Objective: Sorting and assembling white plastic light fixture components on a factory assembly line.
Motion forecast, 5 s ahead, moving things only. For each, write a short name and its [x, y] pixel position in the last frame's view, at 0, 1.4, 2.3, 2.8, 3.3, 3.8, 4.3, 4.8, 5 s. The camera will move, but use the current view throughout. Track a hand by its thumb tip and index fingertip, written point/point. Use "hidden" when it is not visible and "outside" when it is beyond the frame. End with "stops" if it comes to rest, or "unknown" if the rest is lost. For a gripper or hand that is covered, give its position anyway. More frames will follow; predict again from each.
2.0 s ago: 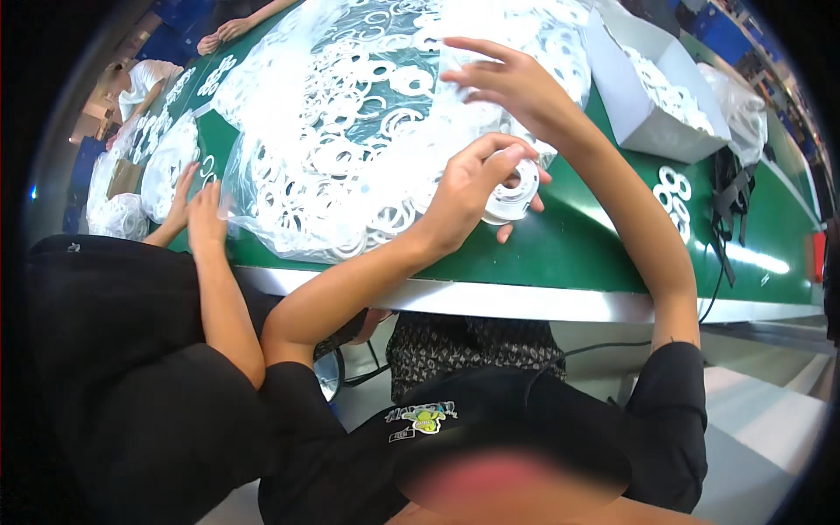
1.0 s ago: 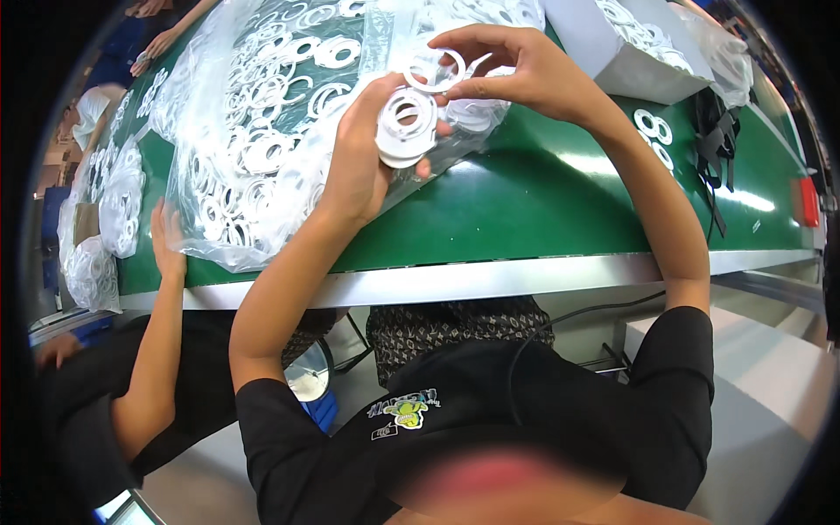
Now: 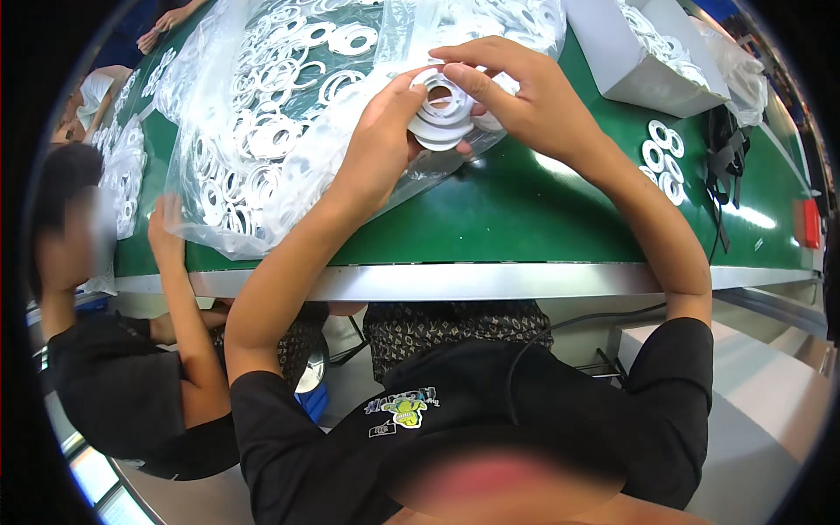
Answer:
white round fixture ring stack: [441, 112] [443, 112] [448, 121] [456, 124] [450, 122] [465, 121] [460, 119] [469, 121] [457, 89]
thin white split ring: [441, 97] [450, 103] [452, 116] [459, 120] [453, 118] [468, 116] [463, 115] [471, 118] [460, 86]
left hand: [420, 81]/[448, 72] [430, 82]/[443, 85] [432, 90]/[439, 97] [444, 99]/[447, 100] [438, 95]/[440, 101] [454, 97]/[458, 101] [447, 88]/[457, 91] [457, 91]/[466, 93] [434, 69]/[446, 74]
right hand: [455, 83]/[441, 61] [463, 84]/[467, 102] [464, 98]/[470, 105] [464, 105]/[475, 111] [458, 98]/[462, 103] [467, 91]/[474, 111] [466, 82]/[483, 111] [475, 84]/[485, 110] [473, 64]/[475, 88]

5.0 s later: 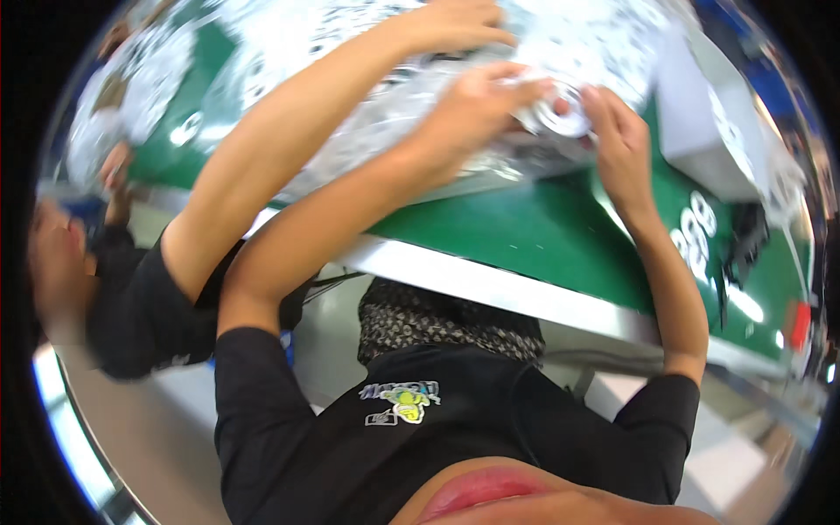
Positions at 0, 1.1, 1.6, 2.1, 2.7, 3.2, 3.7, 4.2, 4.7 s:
white round fixture ring stack: [558, 110] [552, 108] [564, 112] [561, 117] [561, 116] [556, 127] [555, 116] [562, 139] [565, 136]
thin white split ring: [562, 109] [551, 115] [555, 116] [553, 120] [557, 109] [551, 125] [548, 125] [559, 150] [563, 147]
left hand: [549, 85]/[551, 92] [548, 81]/[551, 88] [548, 89]/[549, 85] [546, 94]/[548, 94] [538, 84]/[542, 100] [548, 91]/[547, 122] [546, 98]/[541, 107] [565, 118]/[560, 132] [563, 110]/[564, 126]
right hand: [583, 95]/[570, 115] [577, 106]/[562, 119] [579, 110]/[563, 97] [574, 111]/[555, 103] [587, 105]/[570, 110] [579, 104]/[556, 111] [569, 116]/[554, 105] [569, 123]/[550, 122] [580, 116]/[559, 124]

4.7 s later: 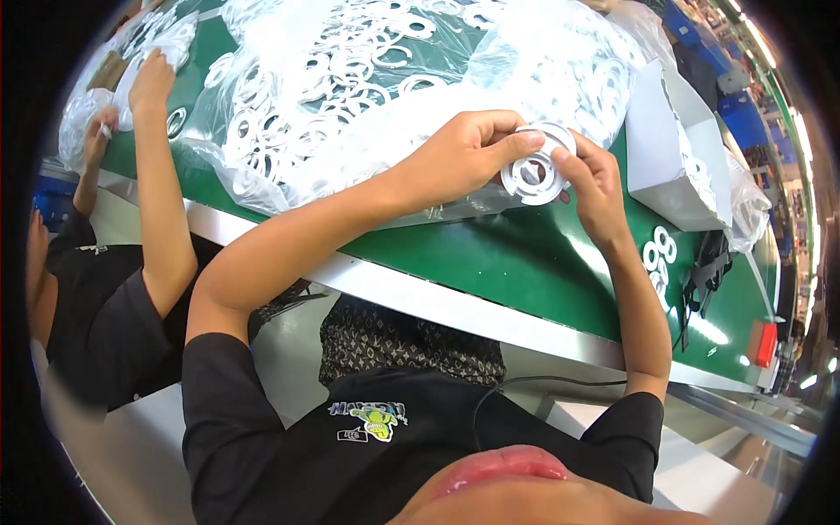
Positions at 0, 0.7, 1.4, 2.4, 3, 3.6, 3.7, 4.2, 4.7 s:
white round fixture ring stack: [537, 164] [525, 122] hidden hidden hidden hidden hidden hidden hidden
thin white split ring: [534, 175] [524, 132] hidden hidden hidden hidden hidden hidden hidden
small white inner ring: hidden hidden hidden hidden hidden [618, 199] [614, 191] [610, 199] [552, 193]
white round fixture base: hidden hidden hidden hidden [479, 105] [477, 67] [465, 41] [542, 185] [546, 204]
left hand: [537, 140]/[537, 155] [510, 121]/[514, 110] [520, 129]/[513, 152] [514, 152]/[501, 102] [475, 94]/[497, 101] [484, 52]/[475, 45] [453, 19]/[450, 12] [581, 166]/[578, 166] [564, 144]/[584, 178]
right hand: [552, 146]/[532, 153] [541, 133]/[529, 148] [573, 123]/[558, 117] [647, 220]/[656, 212] [625, 210]/[624, 193] [631, 196]/[620, 181] [616, 206]/[616, 175] [605, 225]/[616, 181] [573, 221]/[588, 155]

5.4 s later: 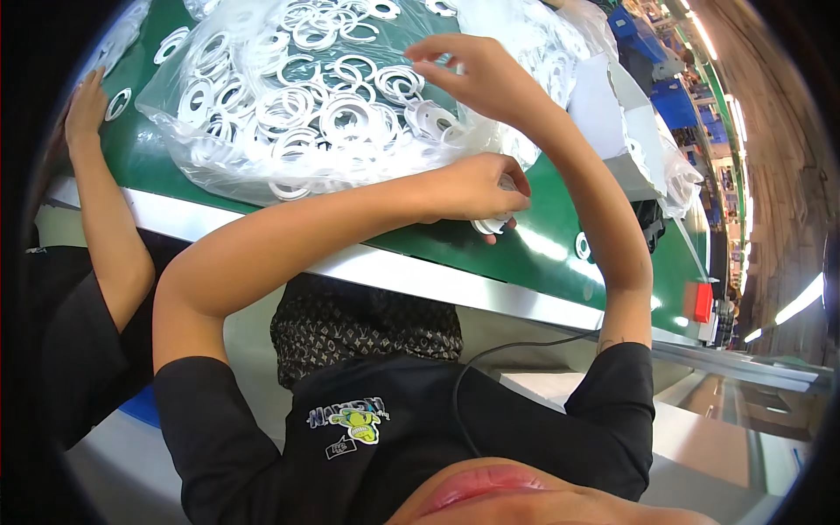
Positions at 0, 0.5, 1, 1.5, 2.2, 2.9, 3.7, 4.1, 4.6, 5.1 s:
small white inner ring: [496, 217] [512, 213] [505, 188] [501, 200] [493, 200] [490, 184] [511, 189] [514, 194] [516, 197] [504, 217]
white round fixture base: [493, 217] [508, 216] [498, 199] [497, 210] [487, 208] [485, 196] [506, 201] [508, 205] [506, 203] [496, 220]
thin white split ring: hidden hidden [552, 137] [549, 177] [528, 195] [527, 185] [511, 191] [514, 195] [517, 200] [503, 220]
left hand: [528, 205]/[521, 198] [534, 190]/[534, 200] [532, 156]/[529, 178] [535, 196]/[526, 198] [513, 183]/[508, 196] [512, 184]/[509, 170] [511, 174]/[521, 173] [524, 179]/[520, 174] [520, 175]/[513, 188] [518, 195]/[501, 204]
right hand: [419, 67]/[414, 56] [403, 29]/[405, 24] [556, 159]/[548, 119] [551, 198]/[547, 183] [523, 224]/[528, 172] [525, 210]/[541, 166] [505, 213]/[531, 173] [508, 213]/[534, 180] [536, 194]/[533, 178] [518, 219]/[517, 220]

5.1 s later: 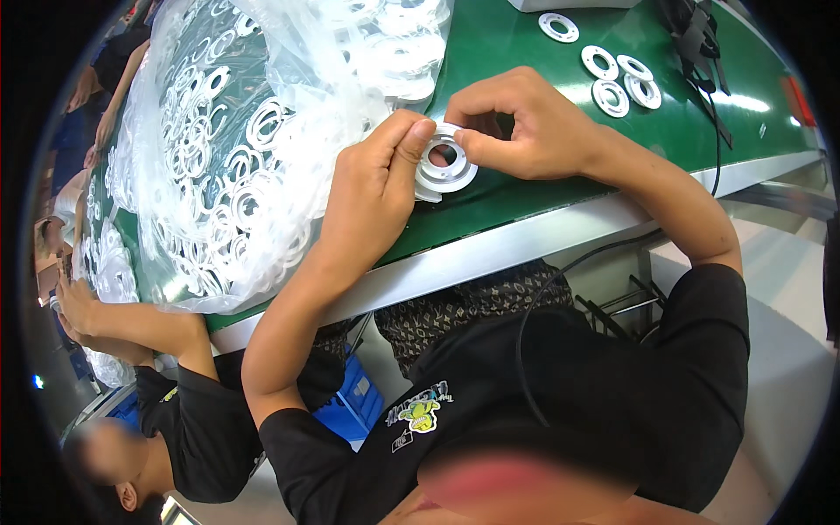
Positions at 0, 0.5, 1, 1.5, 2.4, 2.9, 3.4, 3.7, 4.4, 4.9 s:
small white inner ring: [442, 155] [423, 107] [435, 142] [439, 147] [431, 101] [444, 129] [443, 125] [454, 138] [434, 108] hidden
white round fixture base: [434, 167] [404, 116] [427, 124] [432, 131] [449, 98] [458, 136] [459, 132] [470, 147] [450, 111] hidden
thin white split ring: [445, 159] [425, 110] [435, 147] [440, 151] [430, 100] [443, 130] [442, 127] [456, 140] [434, 109] hidden
left hand: [428, 124]/[435, 139] [407, 101]/[406, 93] [411, 111]/[427, 83] [425, 115]/[442, 91] [403, 101]/[411, 84] [424, 127]/[428, 110] [429, 114]/[436, 106] [440, 123]/[447, 123] [405, 93]/[425, 84] [422, 119]/[434, 167]
right hand: [459, 145]/[471, 139] [447, 100]/[439, 101] [446, 128]/[447, 126] [449, 128]/[442, 134] [451, 109]/[439, 84] [447, 120]/[455, 112] [453, 112]/[462, 114] [466, 121]/[481, 121] [452, 128]/[453, 122] [508, 31]/[505, 14]

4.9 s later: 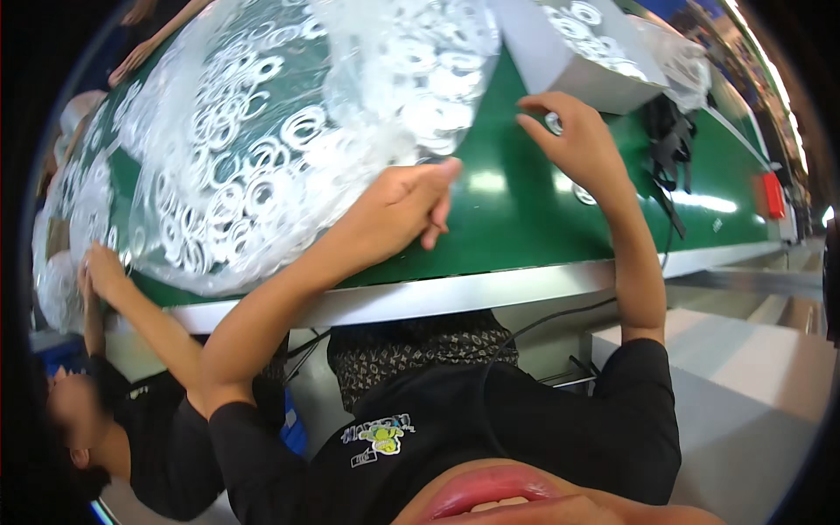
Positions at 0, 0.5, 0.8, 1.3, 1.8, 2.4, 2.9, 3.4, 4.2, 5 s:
small white inner ring: [554, 122] [530, 123] [505, 136] [503, 129] [509, 131] [492, 134] [517, 115] [455, 194] [480, 198] [479, 200]
white round fixture base: [303, 126] [319, 116] [337, 135] [325, 129] [251, 107] [296, 101] [416, 149] [455, 201] [479, 206] [478, 208]
thin white split ring: hidden hidden hidden hidden hidden hidden hidden hidden [263, 104] [280, 37]
left hand: [455, 170]/[447, 211] [320, 116]/[316, 94] [346, 142]/[346, 113] [335, 145]/[333, 117] [204, 61]/[245, 55] [270, 60]/[272, 52] [395, 82]/[446, 87] [453, 141]/[484, 164] [494, 177]/[500, 180] [491, 180]/[498, 181]
right hand: [529, 119]/[531, 104] [536, 136]/[523, 118] [510, 131]/[496, 109] [507, 134]/[493, 105] [514, 135]/[501, 108] [503, 140]/[483, 123] [529, 128]/[524, 103] [487, 230]/[453, 191] [258, 117]/[270, 96] [308, 39]/[306, 44]

